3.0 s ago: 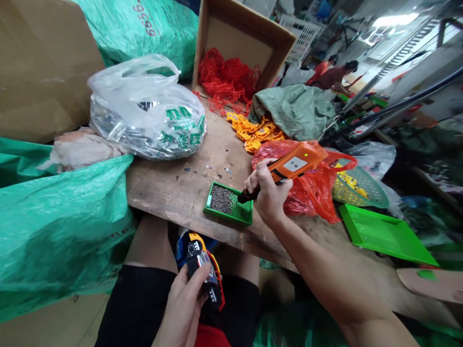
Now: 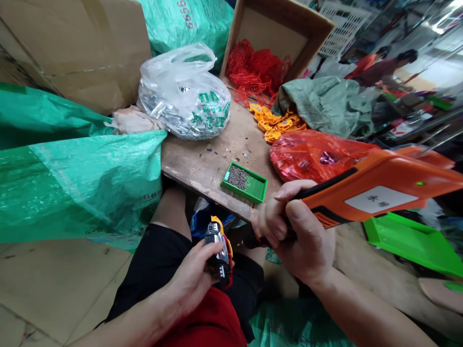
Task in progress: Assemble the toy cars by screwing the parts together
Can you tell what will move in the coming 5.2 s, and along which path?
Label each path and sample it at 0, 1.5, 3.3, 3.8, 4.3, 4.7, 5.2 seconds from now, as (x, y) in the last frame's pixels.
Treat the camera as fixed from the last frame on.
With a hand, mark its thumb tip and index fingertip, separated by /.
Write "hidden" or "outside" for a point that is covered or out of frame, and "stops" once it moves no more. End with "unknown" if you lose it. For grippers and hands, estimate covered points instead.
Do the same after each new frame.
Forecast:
orange electric screwdriver: (340, 200) (341, 208) hidden hidden (334, 252) (342, 233) (336, 224)
yellow, red and black toy car: (218, 253) (215, 318) (231, 242) stops
left hand: (223, 242)/(224, 243) (215, 346)/(216, 326) (240, 235)/(233, 238) stops

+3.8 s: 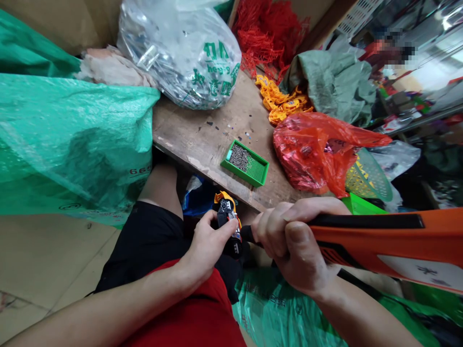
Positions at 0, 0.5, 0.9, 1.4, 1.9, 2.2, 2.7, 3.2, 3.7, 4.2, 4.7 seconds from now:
orange electric screwdriver: hidden (351, 239) (380, 222) hidden (436, 182) (400, 128) (388, 99) (397, 68) (378, 68) (379, 36) (379, 36)
yellow, red and black toy car: (229, 223) (229, 222) (228, 221) (230, 222) (227, 223) (225, 226) (222, 226) (221, 226) (219, 229) (219, 228) (214, 220)
left hand: (241, 217)/(231, 218) (240, 217)/(230, 220) (240, 216)/(230, 220) (242, 218)/(233, 221) (240, 218)/(230, 220) (237, 217)/(227, 221) (234, 216)/(225, 219) (232, 215)/(224, 219) (228, 218)/(223, 219) (227, 218)/(223, 219) (218, 210)/(215, 208)

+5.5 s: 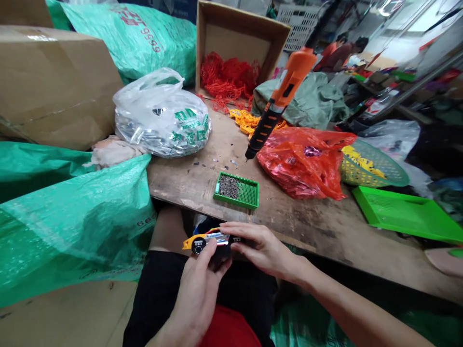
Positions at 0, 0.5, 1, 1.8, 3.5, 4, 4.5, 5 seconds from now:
orange electric screwdriver: (277, 104) (277, 104) (277, 104) (277, 104) (268, 139) (269, 139) (278, 137) (302, 191)
yellow, red and black toy car: (213, 244) (213, 252) (222, 258) (224, 253) hidden hidden hidden (235, 244)
left hand: (214, 239)/(215, 233) (215, 249)/(222, 245) (179, 267)/(178, 285) (228, 249)/(229, 246) unknown
right hand: (232, 246)/(219, 231) (228, 249)/(218, 235) (242, 254)/(227, 240) (266, 163)/(275, 144) (250, 143)/(255, 152) (250, 143)/(256, 150) (255, 139)/(262, 147) (289, 189)/(292, 200)

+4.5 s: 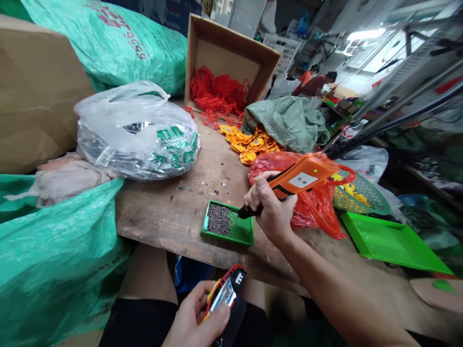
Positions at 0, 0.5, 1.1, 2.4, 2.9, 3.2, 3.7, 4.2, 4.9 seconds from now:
orange electric screwdriver: (287, 184) hidden hidden (326, 343) (337, 300) (405, 251) (292, 156) stops
yellow, red and black toy car: hidden (228, 307) (228, 305) (231, 305) (229, 307) (226, 318) (216, 341) outside (197, 320)
right hand: (255, 176)/(261, 183) (325, 296)/(333, 320) outside (276, 295)/(290, 332) (269, 276)/(282, 286) (326, 259)/(318, 233) (266, 218)/(283, 173) outside/(213, 300) outside/(227, 300)

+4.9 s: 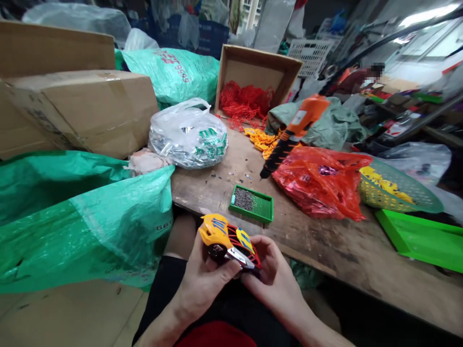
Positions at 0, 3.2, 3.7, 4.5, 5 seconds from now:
black toy car chassis: hidden hidden hidden (238, 283) (251, 288)
orange plastic car part: hidden hidden (293, 223) (295, 227) (262, 267)

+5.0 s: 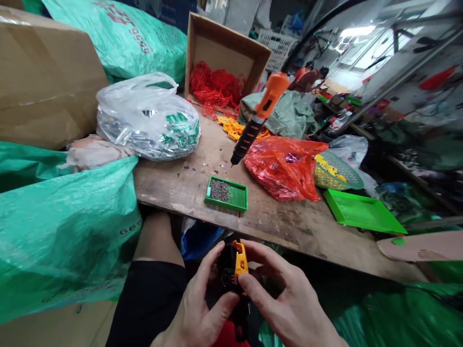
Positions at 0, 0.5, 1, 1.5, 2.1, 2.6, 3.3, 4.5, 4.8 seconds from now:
black toy car chassis: (230, 281) (236, 282) (241, 277) (243, 273) (194, 228) (189, 205) (184, 180) (177, 188) (177, 188)
orange plastic car part: (240, 259) (250, 265) (249, 254) (247, 250) (195, 208) (172, 173) (190, 173) stops
small green tray of screws: (226, 194) (226, 194) (226, 194) (226, 194) (226, 194) (226, 194) (226, 194) (229, 244) (228, 258)
left hand: (232, 288)/(221, 244) (249, 309)/(232, 253) (246, 294)/(233, 248) (244, 284)/(231, 251) (195, 234)/(181, 209) (177, 186)/(170, 178) (184, 187)/(174, 177) (205, 239)/(202, 207) (194, 250)/(198, 219)
right hand: (237, 271)/(234, 242) (258, 285)/(247, 249) (250, 275)/(244, 251) (242, 256)/(236, 251) (194, 214)/(185, 215) (165, 170)/(168, 168) (240, 216)/(239, 182) (248, 274)/(247, 216) (251, 264)/(247, 218)

